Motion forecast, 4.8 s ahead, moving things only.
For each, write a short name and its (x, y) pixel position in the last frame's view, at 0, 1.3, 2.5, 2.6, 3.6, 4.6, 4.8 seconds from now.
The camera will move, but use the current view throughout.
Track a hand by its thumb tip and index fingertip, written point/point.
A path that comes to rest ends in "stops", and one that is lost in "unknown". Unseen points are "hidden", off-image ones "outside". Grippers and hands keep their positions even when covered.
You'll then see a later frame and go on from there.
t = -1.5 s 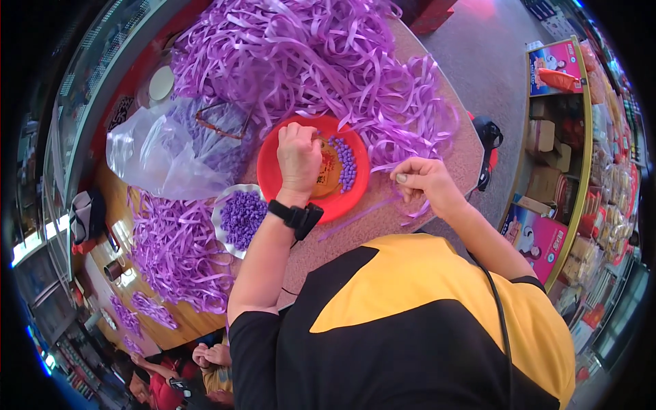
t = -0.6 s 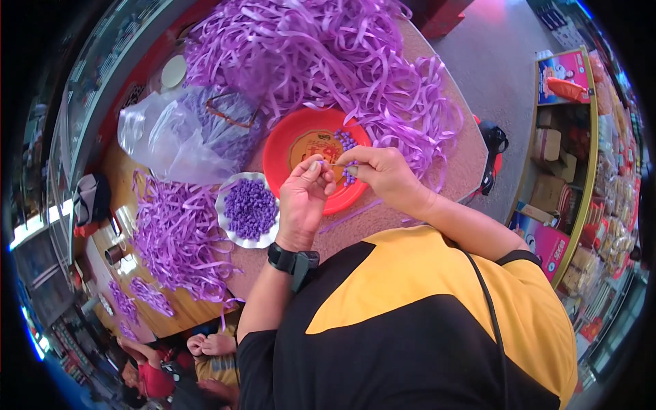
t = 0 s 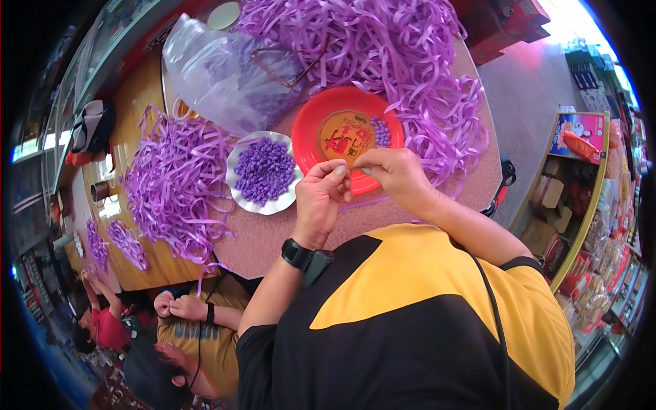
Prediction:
purple satin ribbon: (365, 203) (365, 203) (365, 203) (365, 203) (360, 202) (380, 205) (367, 207)
thin metal threading needle: (353, 168) (338, 186) (332, 185) (333, 185) (364, 190) (376, 183) (372, 192)
small round purple bead: (346, 169) hidden hidden hidden hidden hidden (385, 191)
small purple bead: hidden hidden (323, 185) (325, 185) (374, 190) stops
left hand: (338, 168)/(342, 162) (263, 173)/(258, 167) (320, 190)/(321, 184) (322, 190)/(324, 184) (356, 217)/(353, 219) (359, 205)/(359, 198) (362, 201)/(361, 193)
right hand: (370, 169)/(363, 163) (352, 187)/(346, 181) (355, 186)/(341, 181) (355, 186)/(342, 180) (378, 193)/(370, 190) (391, 188)/(382, 182) (382, 199)/(377, 194)

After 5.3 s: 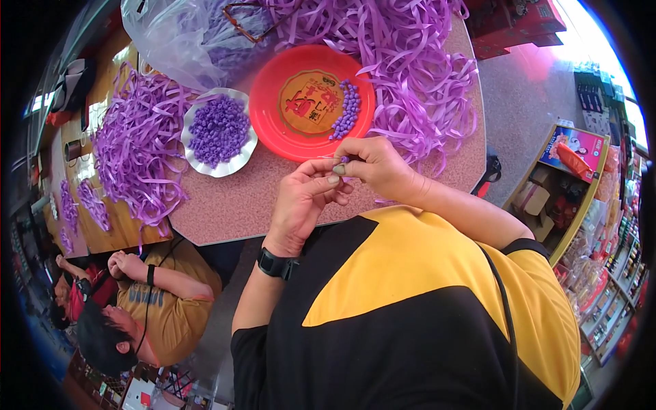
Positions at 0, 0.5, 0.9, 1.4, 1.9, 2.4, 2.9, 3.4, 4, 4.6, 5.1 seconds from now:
purple satin ribbon: (343, 182) (352, 181) (352, 180) (352, 180) (352, 181) (352, 182) (348, 185) (348, 185) (342, 188) (350, 181) (339, 155)
thin metal threading needle: (338, 161) (338, 160) (334, 162) (334, 162) (336, 162) (336, 162) (343, 168) (352, 168) (347, 169) (352, 165) (432, 132)
small round purple bead: (345, 160) hidden hidden hidden hidden hidden hidden (359, 166) hidden hidden hidden
left hand: (333, 174)/(338, 164) (321, 167)/(323, 166) (321, 167)/(323, 164) (322, 166)/(324, 163) (323, 168)/(325, 166) (321, 168)/(326, 164) (328, 175)/(325, 177) (325, 179)/(322, 181) (342, 174)/(342, 166) (340, 171)/(339, 169) (277, 174)/(277, 173)
right hand: (340, 170)/(341, 166) (362, 162)/(351, 151) (355, 166)/(344, 155) (361, 161)/(344, 155) (367, 164)/(350, 155) (367, 164)/(348, 156) (366, 165)/(351, 153) (371, 163)/(366, 160) (358, 167)/(352, 165) (371, 162)/(362, 158) (443, 139)/(443, 138)

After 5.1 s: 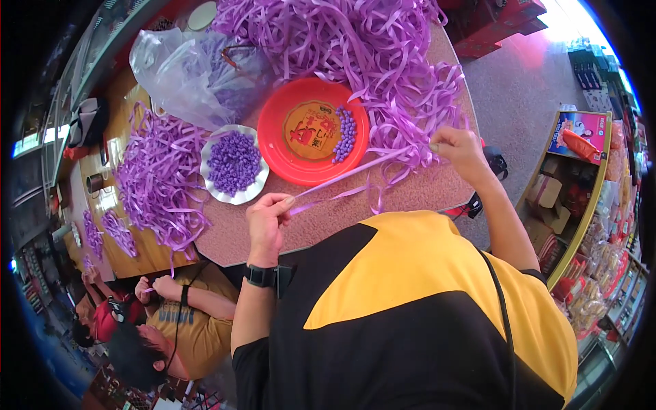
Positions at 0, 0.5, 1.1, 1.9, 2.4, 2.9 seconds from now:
purple satin ribbon: (346, 174) (298, 194) (188, 133) hidden hidden hidden
thin metal threading needle: (425, 143) (412, 149) (394, 157) (389, 184) (349, 168) (324, 186)
small round purple bead: hidden hidden hidden hidden (328, 164) (320, 186)
left hand: (289, 198)/(289, 197) (263, 195)/(269, 187) (102, 182)/(103, 176) (331, 162)/(332, 158) (324, 164)/(325, 158) (317, 185)/(313, 179)
right hand: (436, 148)/(437, 147) (426, 131)/(420, 123) (404, 153)/(401, 149) (399, 189)/(395, 182) (363, 172)/(356, 164) (339, 184)/(331, 179)

